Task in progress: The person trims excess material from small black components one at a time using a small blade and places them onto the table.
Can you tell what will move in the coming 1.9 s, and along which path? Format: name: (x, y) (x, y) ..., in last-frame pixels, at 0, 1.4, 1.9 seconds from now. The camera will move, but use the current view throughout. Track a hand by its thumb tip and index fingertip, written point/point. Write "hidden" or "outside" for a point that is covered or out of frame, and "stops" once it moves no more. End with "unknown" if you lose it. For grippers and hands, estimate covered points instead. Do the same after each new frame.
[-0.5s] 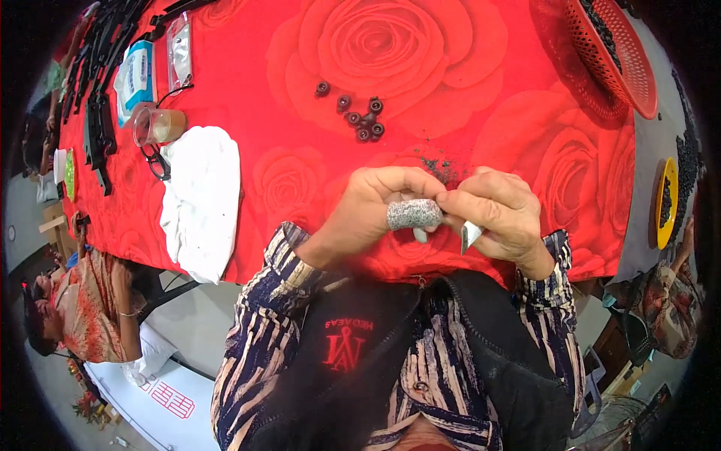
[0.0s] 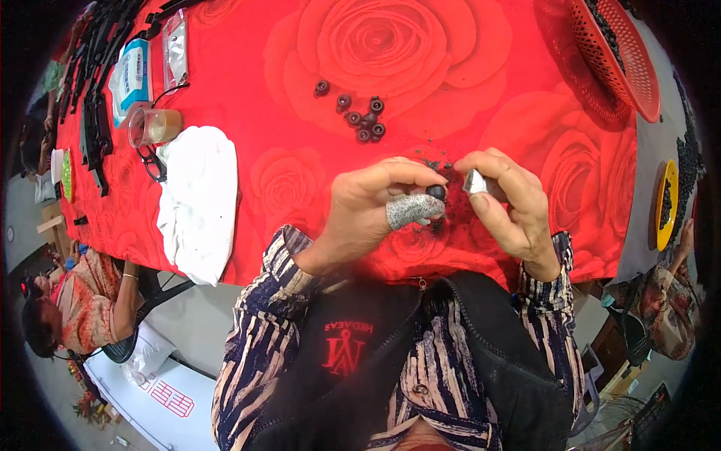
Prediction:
small metal blade: (477, 183) (460, 184) (459, 186)
right hand: (472, 202)/(464, 168) (460, 194)/(455, 169) (459, 197)/(454, 172)

